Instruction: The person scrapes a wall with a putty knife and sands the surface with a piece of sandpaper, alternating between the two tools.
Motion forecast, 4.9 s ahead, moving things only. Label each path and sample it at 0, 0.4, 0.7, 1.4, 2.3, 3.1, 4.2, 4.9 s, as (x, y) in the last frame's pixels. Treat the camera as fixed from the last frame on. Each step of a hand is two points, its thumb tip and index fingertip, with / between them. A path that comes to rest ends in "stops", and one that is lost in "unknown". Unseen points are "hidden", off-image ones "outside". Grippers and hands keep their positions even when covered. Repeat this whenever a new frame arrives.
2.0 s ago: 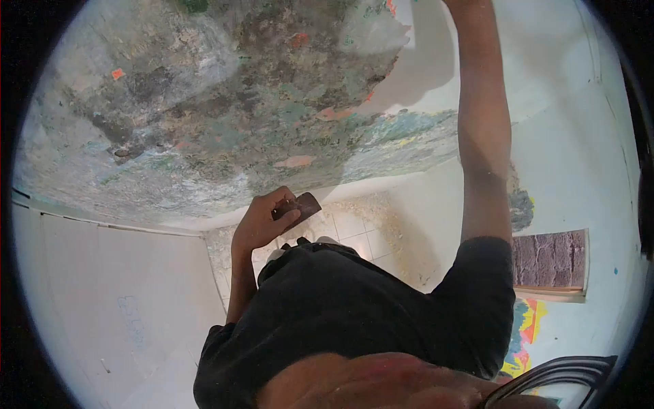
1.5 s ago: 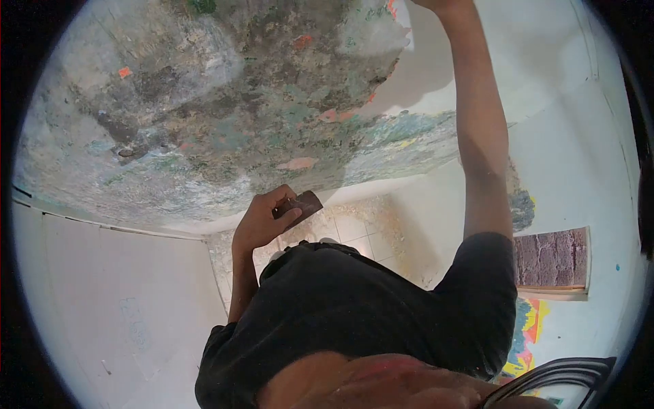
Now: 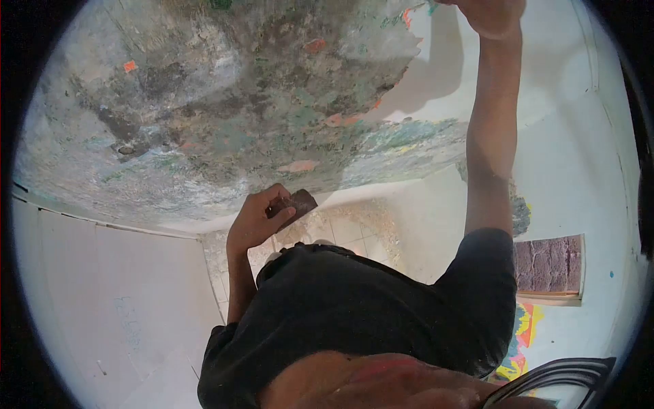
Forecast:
brown sandpaper piece: (294, 206) (295, 206) (298, 207) (298, 204) (306, 206) (307, 198) (303, 196) (310, 196)
yellow-handled putty knife: hidden hidden hidden hidden (547, 17) hidden (515, 11) (472, 83)
left hand: (292, 212)/(285, 204) (293, 211)/(285, 204) (296, 212)/(289, 205) (296, 210)/(288, 204) (304, 210)/(297, 204) (304, 203)/(299, 197) (300, 201)/(294, 195) (305, 200)/(302, 191)
right hand: outside outside outside outside (540, 2)/(533, 17) (546, 1)/(530, 12) (554, 10)/(538, 21) (449, 79)/(456, 80)

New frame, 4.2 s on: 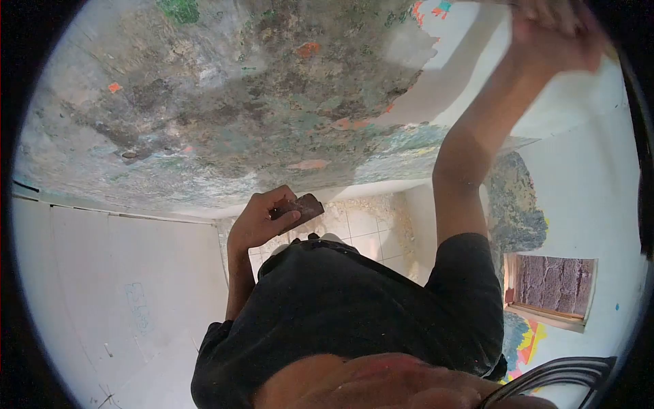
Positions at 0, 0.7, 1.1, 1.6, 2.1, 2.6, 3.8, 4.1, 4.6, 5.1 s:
brown sandpaper piece: (300, 210) (308, 210) (330, 202) (343, 169) (357, 132) (323, 170) (315, 191) (312, 192) (305, 189) (295, 191)
yellow-handled putty knife: (557, 15) (493, 114) (374, 180) (364, 176) (373, 156) (399, 132) (421, 95) (418, 91) (420, 97) (414, 90)
left hand: (298, 214)/(292, 208) (302, 213)/(299, 204) (332, 195)/(333, 170) (332, 163)/(349, 150) (354, 144)/(384, 130) (313, 151)/(301, 128) (302, 183)/(303, 175) (298, 185)/(299, 174) (288, 182)/(292, 167) (277, 182)/(281, 167)

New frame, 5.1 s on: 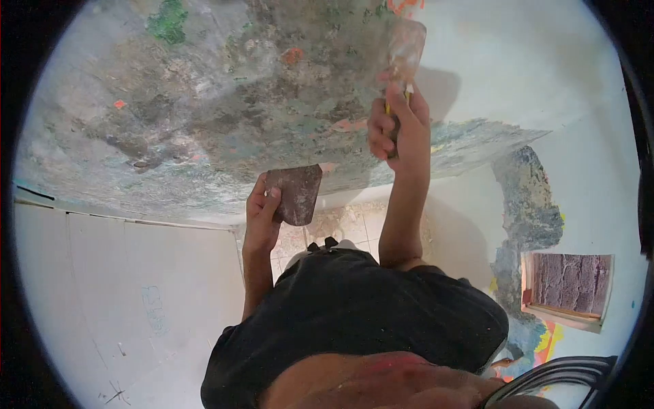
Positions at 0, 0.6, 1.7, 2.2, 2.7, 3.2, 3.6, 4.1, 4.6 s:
brown sandpaper piece: (294, 193) (293, 190) (284, 187) (288, 184) (285, 191) (282, 188) (285, 182) (304, 180) (288, 192)
left hand: (276, 185)/(280, 170) (280, 192)/(277, 168) (277, 212)/(257, 181) (271, 195)/(269, 188) (266, 199)/(268, 188) (263, 194)/(264, 183) (264, 188)/(268, 178) (284, 183)/(288, 174) (269, 194)/(272, 185)
right hand: (400, 74)/(382, 66) (404, 71)/(382, 62) (392, 74)/(373, 63) (392, 63)/(373, 54) (400, 83)/(382, 77) (387, 80)/(371, 75) (392, 73)/(375, 67) (389, 83)/(374, 78) (382, 80)/(369, 73)

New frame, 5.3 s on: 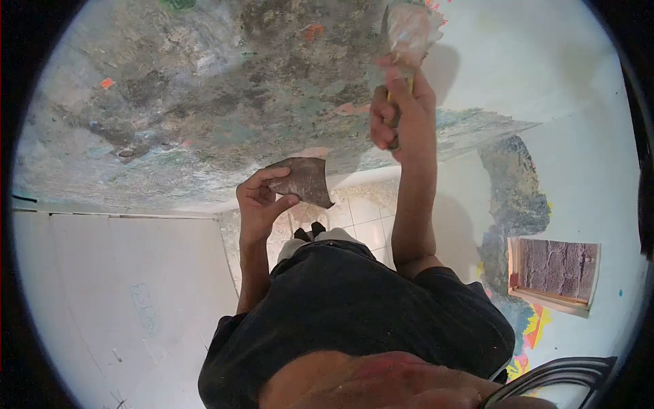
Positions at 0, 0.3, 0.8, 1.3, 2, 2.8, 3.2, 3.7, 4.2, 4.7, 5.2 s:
brown sandpaper piece: (300, 180) (297, 179) (306, 180) (301, 190) (302, 193) (313, 193) (310, 202) (285, 209) (284, 203) (270, 204) (279, 201)
yellow-handled putty knife: (403, 71) (407, 61) (402, 77) (403, 77) (417, 74) (424, 74) (420, 68) (419, 75) (426, 55) (422, 62) (425, 52)
left hand: (294, 193)/(287, 171) (285, 189)/(280, 168) (294, 189)/(295, 170) (289, 200)/(287, 182) (289, 203)/(289, 186) (301, 201)/(303, 185) (299, 212)/(298, 194) (275, 217)/(273, 201) (273, 213)/(272, 196) (261, 213)/(259, 197) (268, 210)/(268, 193)
right hand: (393, 69)/(382, 60) (402, 61)/(386, 55) (402, 72)/(384, 63) (402, 72)/(382, 66) (416, 68)/(398, 65) (420, 66)/(401, 62) (412, 60)/(399, 57) (417, 61)/(399, 60) (415, 54)/(401, 52) (418, 59)/(403, 56) (424, 48)/(405, 45)

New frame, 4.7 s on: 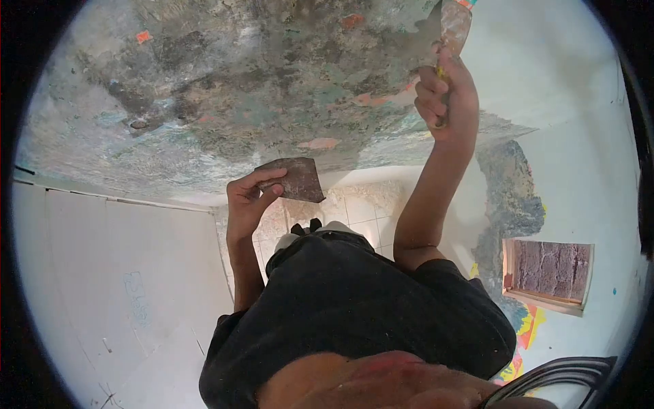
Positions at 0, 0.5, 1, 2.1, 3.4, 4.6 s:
brown sandpaper piece: (292, 179) (301, 177) (303, 173) (303, 153) (308, 159) (324, 159)
yellow-handled putty knife: (448, 56) (451, 49) (430, 95) (412, 53) (422, 47) (442, 70)
left hand: (282, 188)/(282, 171) (290, 185)/(291, 168) (292, 181)/(293, 163) (292, 162)/(291, 146) (298, 167)/(298, 149) (314, 166)/(315, 148)
right hand: (445, 54)/(432, 51) (451, 45)/(434, 42) (421, 102)/(423, 80) (395, 66)/(416, 33) (403, 57)/(428, 25) (450, 69)/(432, 57)

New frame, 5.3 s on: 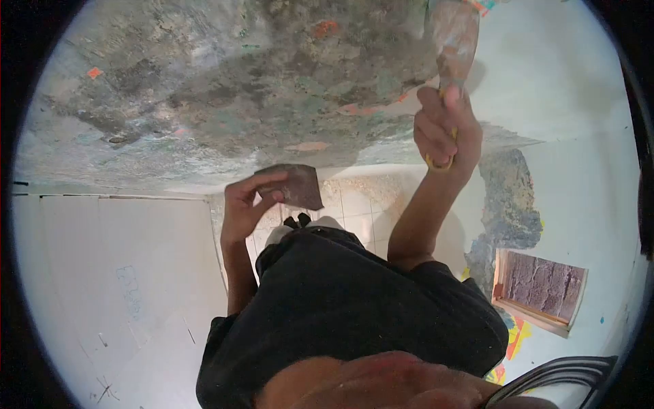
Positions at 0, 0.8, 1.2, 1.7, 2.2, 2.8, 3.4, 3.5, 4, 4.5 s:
brown sandpaper piece: (291, 186) (306, 187) (305, 190) (304, 191) (303, 192) (310, 192) (305, 190) (306, 192) (304, 194) (306, 198)
yellow-handled putty knife: (451, 84) (457, 89) (458, 84) (460, 87) (463, 84) (468, 87) (461, 85) (463, 89) (462, 91) (457, 88)
left hand: (280, 195)/(281, 174) (294, 195)/(297, 172) (292, 199)/(295, 178) (293, 199)/(294, 176) (292, 203)/(293, 179) (298, 200)/(301, 175) (294, 199)/(296, 176) (296, 200)/(298, 177) (293, 202)/(294, 177) (295, 205)/(297, 178)
right hand: (458, 88)/(436, 61) (462, 89)/(437, 66) (463, 88)/(445, 77) (462, 89)/(443, 73) (464, 88)/(443, 69) (464, 88)/(446, 75) (461, 85)/(446, 75) (461, 86)/(445, 75) (464, 90)/(447, 71) (459, 86)/(440, 69)

